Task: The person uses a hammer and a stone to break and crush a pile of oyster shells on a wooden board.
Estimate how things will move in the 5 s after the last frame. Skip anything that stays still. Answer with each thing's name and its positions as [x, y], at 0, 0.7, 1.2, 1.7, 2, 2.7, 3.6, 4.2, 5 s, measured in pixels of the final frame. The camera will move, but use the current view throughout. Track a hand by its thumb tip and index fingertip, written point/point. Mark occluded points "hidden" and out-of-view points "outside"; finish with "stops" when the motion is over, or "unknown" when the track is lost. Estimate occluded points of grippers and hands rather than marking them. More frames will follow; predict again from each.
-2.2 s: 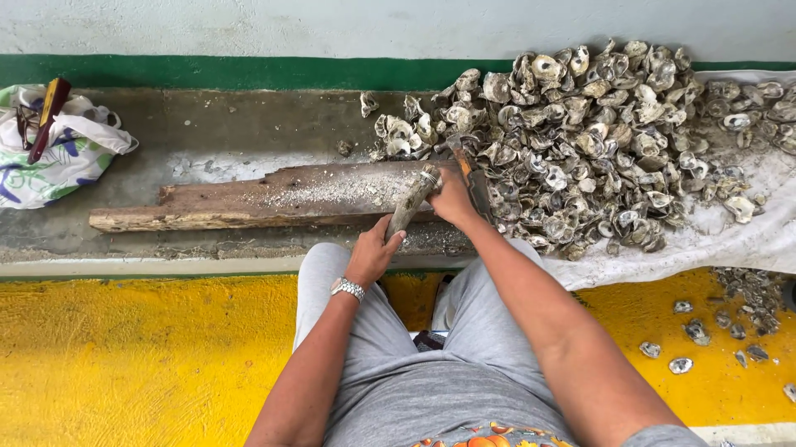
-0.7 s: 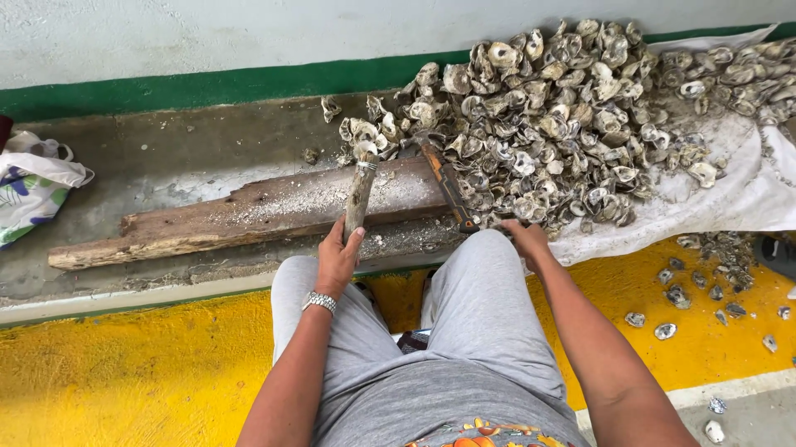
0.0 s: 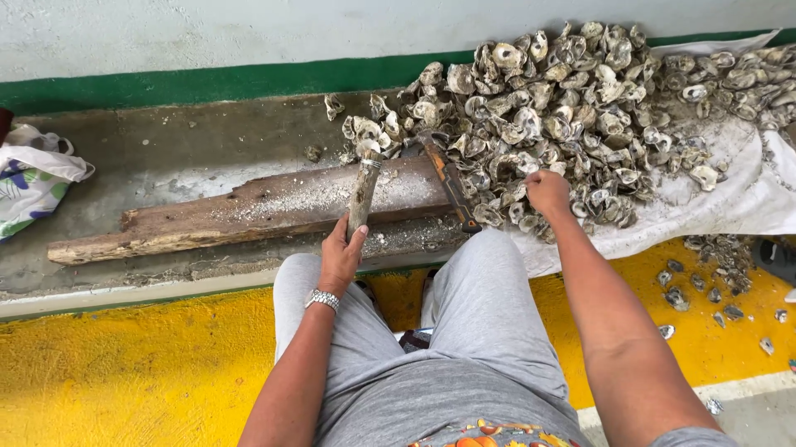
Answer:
wooden stick punch tool: [363, 197] [360, 194] [366, 193] [373, 199] [373, 197] [373, 202] [401, 209] [363, 192] [364, 192]
claw hammer with orange and black handle: [444, 175] [444, 175] [430, 163] [440, 158] [422, 191] [425, 174] [436, 180] stops
oyster shell: [532, 179] [428, 180] [390, 185] [390, 185] [390, 185] [390, 185] [453, 188] [704, 284] hidden
left hand: [366, 228]/[353, 211] [364, 224]/[353, 210] [367, 225]/[355, 215] [371, 228]/[358, 219] [372, 227]/[356, 217] [371, 229]/[355, 218] [391, 240]/[383, 220] [364, 219]/[360, 206] [367, 221]/[359, 209]
right hand: [528, 182]/[526, 181] [436, 182]/[438, 171] [428, 192]/[432, 185] [448, 195]/[459, 198] [450, 231]/[455, 218] [440, 218]/[446, 216] [460, 181]/[459, 170] [680, 284]/[675, 284] [476, 197]/[477, 184]

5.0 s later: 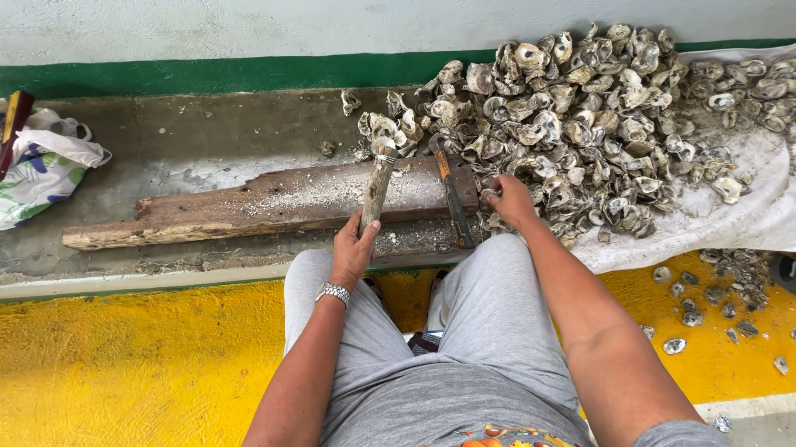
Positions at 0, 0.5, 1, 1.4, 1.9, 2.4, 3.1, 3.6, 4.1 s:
claw hammer with orange and black handle: [448, 183] [448, 183] [448, 183] [448, 183] [448, 183] [448, 183] [446, 172] [445, 171] [417, 198]
oyster shell: [490, 190] [554, 246] hidden hidden hidden hidden hidden hidden hidden
oyster shell: hidden hidden hidden hidden [564, 225] [462, 183] [395, 184] stops
right hand: [488, 199]/[490, 186] [562, 240]/[557, 235] [600, 246]/[599, 243] [572, 224]/[572, 220] [557, 232]/[572, 214] [478, 182]/[479, 169] [447, 211]/[467, 199] [440, 205]/[451, 206] [442, 244]/[449, 213]

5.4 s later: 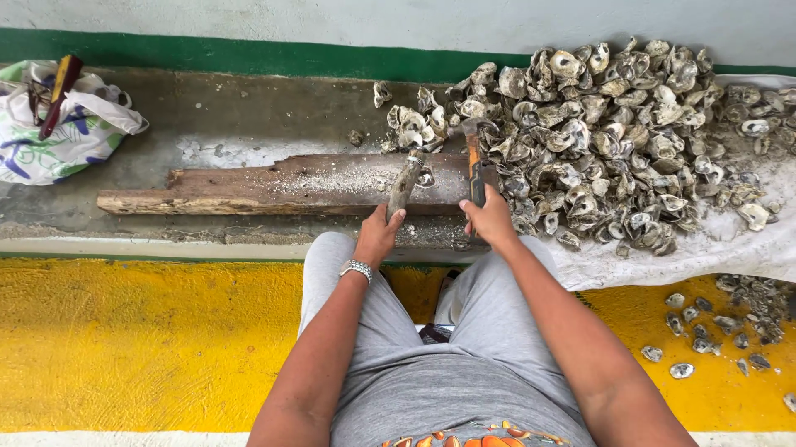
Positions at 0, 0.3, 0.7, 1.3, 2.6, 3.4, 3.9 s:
wooden stick punch tool: [404, 184] [404, 187] [427, 199] [421, 185] [415, 180] [397, 178] [411, 188]
oyster shell: [425, 176] [425, 176] [459, 187] [488, 182] hidden hidden hidden
oyster shell: hidden hidden hidden hidden [650, 213] [432, 176] [439, 177]
left hand: [404, 210]/[391, 208] [405, 215]/[391, 203] [422, 225]/[411, 210] [419, 217]/[407, 202] [416, 210]/[401, 196] [403, 205]/[387, 194] [411, 213]/[397, 205]
right hand: [464, 203]/[470, 198] [468, 203]/[475, 203] [449, 195]/[469, 168] [486, 184]/[490, 171] [622, 226]/[639, 213] [434, 187]/[433, 193] [475, 205]/[486, 202]

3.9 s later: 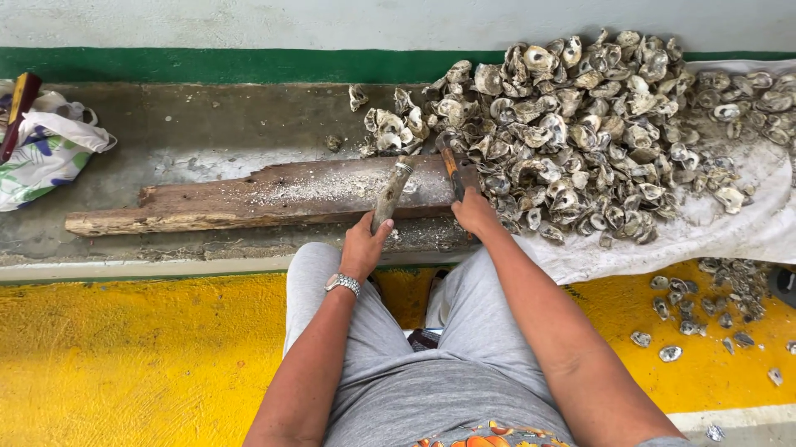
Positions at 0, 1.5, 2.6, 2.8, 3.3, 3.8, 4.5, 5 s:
wooden stick punch tool: [391, 195] [392, 186] [397, 192] [401, 194] [388, 188] [378, 186] stops
claw hammer with orange and black handle: [453, 171] [499, 122] [458, 163] [465, 169] stops
oyster shell: [410, 186] [410, 186] [410, 186] [429, 179] [433, 178] [568, 238] hidden hidden
oyster shell: hidden hidden hidden hidden hidden hidden [600, 218] [596, 197]
left hand: [391, 220]/[378, 213] [390, 209]/[375, 211] [394, 223]/[378, 208] [396, 225]/[381, 211] [389, 218]/[378, 204] [383, 211]/[374, 203] [383, 211]/[370, 201] [381, 210]/[366, 202]
right hand: [457, 207]/[468, 203] [495, 192]/[512, 155] [456, 184]/[466, 192] [427, 177]/[438, 171] [438, 174]/[442, 169] [568, 241]/[568, 234] [592, 239]/[589, 221] [585, 203]/[600, 194]

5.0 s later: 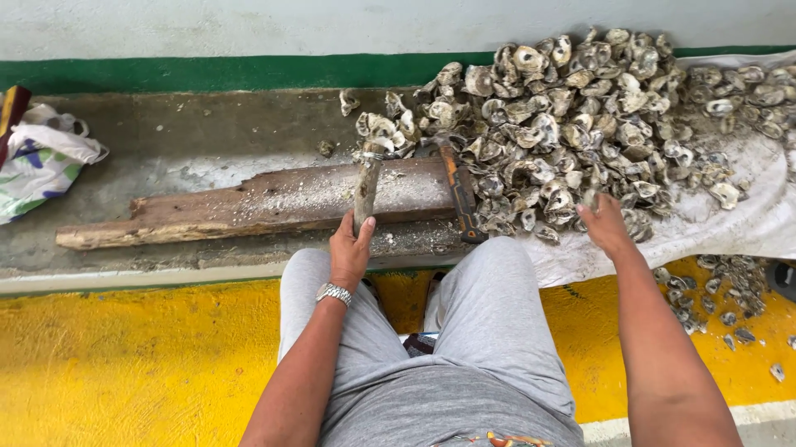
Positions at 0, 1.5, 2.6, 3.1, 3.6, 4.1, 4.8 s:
wooden stick punch tool: [366, 190] [370, 195] [370, 195] [371, 203] [378, 204] [405, 216] [376, 195]
claw hammer with orange and black handle: [455, 184] [447, 146] [370, 194] [426, 203] [418, 199] [422, 185] [422, 185]
oyster shell: [590, 200] [386, 191] [386, 191] [386, 191] [386, 191] [436, 202] [610, 282]
left hand: [372, 218]/[358, 209] [371, 223]/[360, 219] [370, 223]/[356, 219] [372, 230]/[360, 229] [377, 234]/[364, 222] [394, 246]/[382, 226] [377, 225]/[365, 213]
right hand: [579, 205]/[594, 195] [452, 180]/[456, 180] [431, 217]/[439, 184] [446, 206]/[449, 210] [445, 195]/[454, 183] [433, 199]/[432, 202] [624, 281]/[621, 277]

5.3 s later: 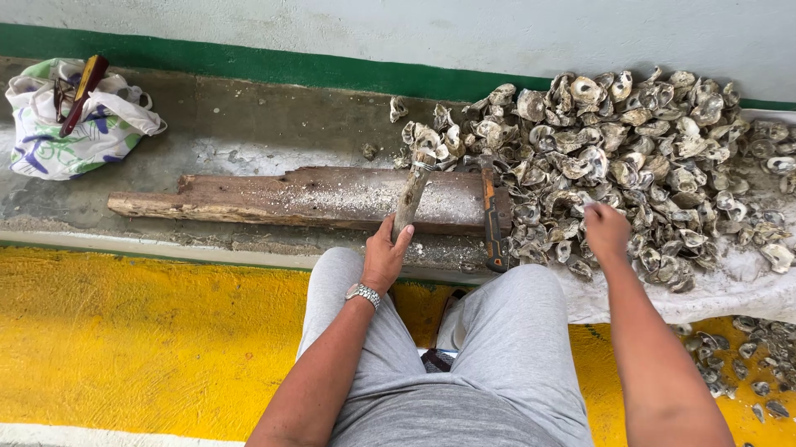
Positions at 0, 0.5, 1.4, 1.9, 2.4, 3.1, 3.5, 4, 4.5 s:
claw hammer with orange and black handle: [490, 209] [490, 209] [490, 209] [479, 200] [502, 179] [492, 208] [472, 210] [456, 200] [474, 198]
oyster shell: hidden [566, 185] [450, 195] [444, 200] stops
right hand: [588, 211]/[585, 208] [554, 195]/[572, 179] [456, 194]/[452, 185] [482, 225]/[505, 212] [494, 216]/[504, 205] [500, 239]/[517, 199] [503, 231]/[519, 195] [495, 223]/[500, 182] [502, 202]/[520, 162]

